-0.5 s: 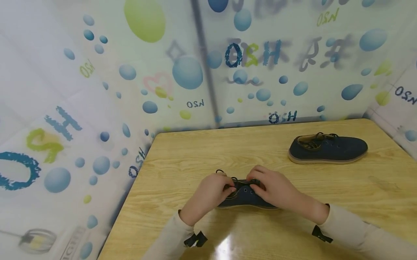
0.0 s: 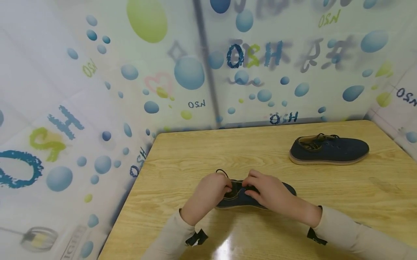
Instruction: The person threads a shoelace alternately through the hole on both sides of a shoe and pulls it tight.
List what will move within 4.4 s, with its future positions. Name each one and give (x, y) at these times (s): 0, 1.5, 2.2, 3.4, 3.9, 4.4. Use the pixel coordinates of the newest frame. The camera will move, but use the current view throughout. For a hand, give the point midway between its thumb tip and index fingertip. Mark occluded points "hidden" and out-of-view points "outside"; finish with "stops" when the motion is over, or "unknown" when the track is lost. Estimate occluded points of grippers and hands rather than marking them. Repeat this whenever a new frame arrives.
black shoelace: (226, 175) (239, 189) (243, 186) (244, 187) (245, 188) (248, 188)
left hand: (228, 192) (234, 192) (236, 189) (236, 189) (240, 190) (245, 192)

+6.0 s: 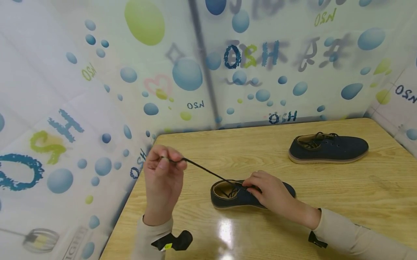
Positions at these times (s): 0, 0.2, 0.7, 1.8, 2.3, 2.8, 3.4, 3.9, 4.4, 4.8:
black shoelace: (205, 170) (196, 163) (196, 160) (238, 187) (242, 188) (242, 189) (243, 185) (244, 181) stops
left hand: (164, 158) (144, 148) (142, 142) (235, 188) (228, 197) (227, 197) (237, 186) (238, 181) stops
right hand: (242, 189) (242, 190) (242, 189) (241, 190) (248, 184) (252, 189) (249, 188) (249, 187) (243, 188) (243, 186)

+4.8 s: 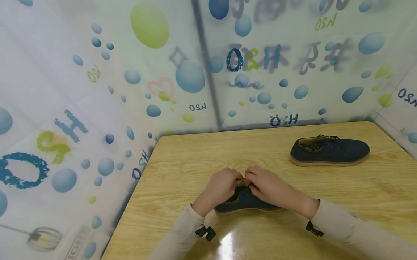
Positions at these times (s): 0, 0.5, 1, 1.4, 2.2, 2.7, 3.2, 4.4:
black shoelace: (244, 181) (245, 182) (246, 181) (246, 183) (236, 182) (225, 171) (225, 168) (264, 158)
left hand: (238, 182) (239, 183) (239, 183) (238, 181) (234, 184) (221, 159) (224, 151) (224, 197)
right hand: (244, 187) (244, 184) (243, 181) (248, 186) (252, 195) (252, 195) (237, 179) (261, 126)

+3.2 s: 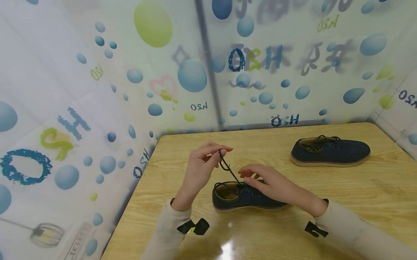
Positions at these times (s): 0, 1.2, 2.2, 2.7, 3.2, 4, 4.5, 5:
black shoelace: (227, 167) (266, 157) (271, 175) (240, 180) (240, 181) (234, 173) (226, 162) (205, 159)
left hand: (226, 150) (225, 196) (236, 182) (235, 180) (234, 180) (227, 166) (200, 138) (153, 144)
right hand: (238, 178) (263, 125) (244, 149) (242, 186) (241, 187) (239, 188) (243, 184) (241, 192)

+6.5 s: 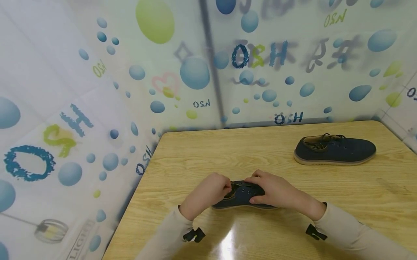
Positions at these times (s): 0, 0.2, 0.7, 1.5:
right hand: (243, 192) (243, 192) (245, 189) (269, 194)

